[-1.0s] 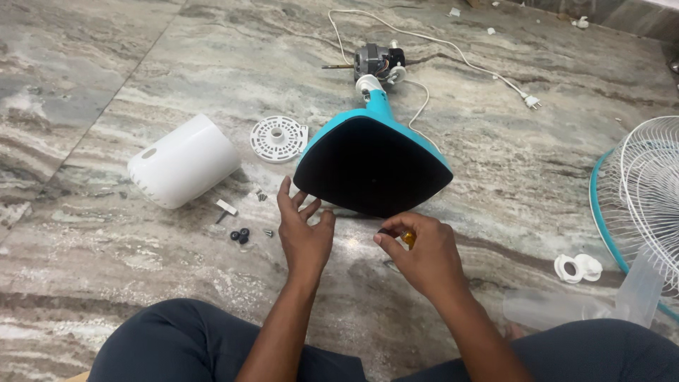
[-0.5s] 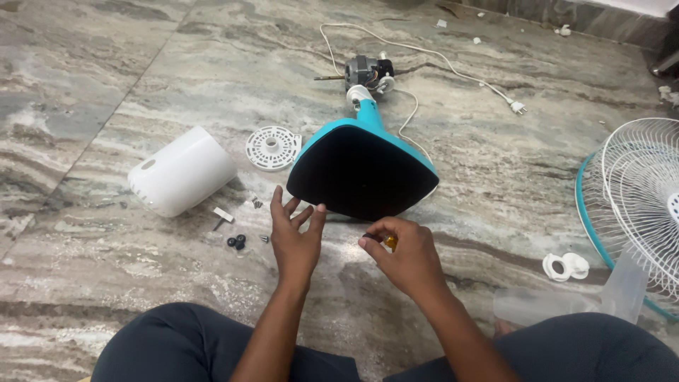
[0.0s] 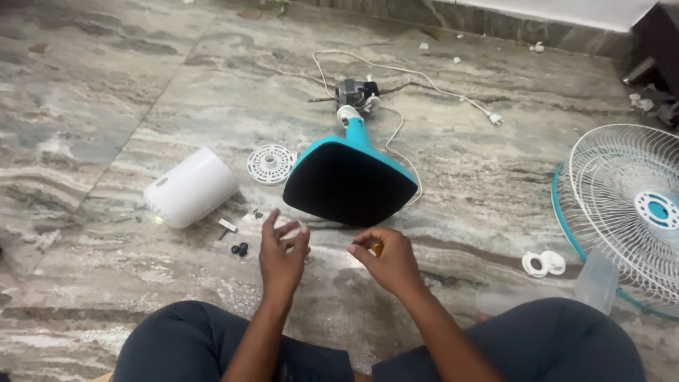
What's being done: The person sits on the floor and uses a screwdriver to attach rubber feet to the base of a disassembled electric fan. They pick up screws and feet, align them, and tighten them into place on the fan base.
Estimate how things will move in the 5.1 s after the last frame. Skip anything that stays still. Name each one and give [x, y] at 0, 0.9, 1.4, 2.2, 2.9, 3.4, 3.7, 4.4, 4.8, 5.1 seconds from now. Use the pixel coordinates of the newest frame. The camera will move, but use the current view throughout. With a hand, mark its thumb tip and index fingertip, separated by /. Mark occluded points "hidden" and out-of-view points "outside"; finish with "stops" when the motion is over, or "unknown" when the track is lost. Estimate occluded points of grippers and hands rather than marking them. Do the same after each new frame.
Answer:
yellow-handled screwdriver: [377, 248] [386, 287] [381, 283] [379, 284] [380, 283] [380, 281] [377, 282] [372, 286] [368, 287] [365, 288]
small black rubber foot: [354, 245] [350, 280] [347, 276] [344, 275] [345, 273] [344, 274] [342, 278] [284, 264] [256, 258] [236, 253]
left hand: [306, 227]/[279, 210] [346, 287]/[347, 275] [343, 283]/[342, 276] [340, 278]/[343, 278] [340, 276]/[347, 277] [342, 276]/[349, 278] [333, 276]/[344, 284] [337, 280]/[339, 269] [270, 255]/[264, 245] [232, 258]/[229, 246]
right hand: [350, 246]/[356, 243] [349, 285]/[354, 282] [350, 281]/[348, 273] [347, 282]/[346, 272] [347, 282]/[349, 267] [345, 280]/[346, 267] [346, 279]/[344, 270] [340, 283]/[341, 273] [339, 283]/[339, 277] [337, 287]/[336, 281]

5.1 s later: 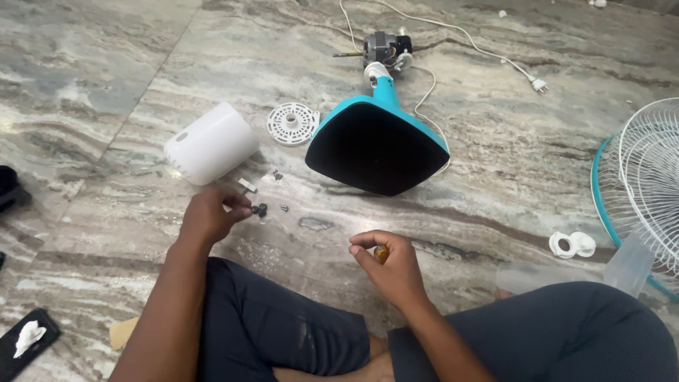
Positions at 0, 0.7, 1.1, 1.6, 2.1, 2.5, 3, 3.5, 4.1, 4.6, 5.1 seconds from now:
yellow-handled screwdriver: [381, 253] [378, 254] [377, 255] [373, 254] [369, 240] [360, 237] [361, 239] [381, 241] [376, 238] [379, 251] [388, 253]
left hand: [250, 214]/[246, 203] [254, 225]/[253, 212] [257, 227]/[253, 212] [262, 222]/[255, 213] [264, 198]/[254, 198] [263, 193]/[253, 195] [256, 187]/[249, 187] [260, 190]/[255, 186] [266, 182]/[263, 177] [278, 171]/[274, 167] [273, 178]/[271, 175]
right hand: [353, 250]/[352, 243] [349, 251]/[348, 247] [349, 251]/[349, 245] [350, 253]/[348, 246] [356, 241]/[357, 228] [359, 227]/[363, 234] [361, 235]/[372, 237] [378, 237]/[381, 240] [381, 243]/[377, 234] [374, 254]/[382, 250] [374, 241]/[364, 249]

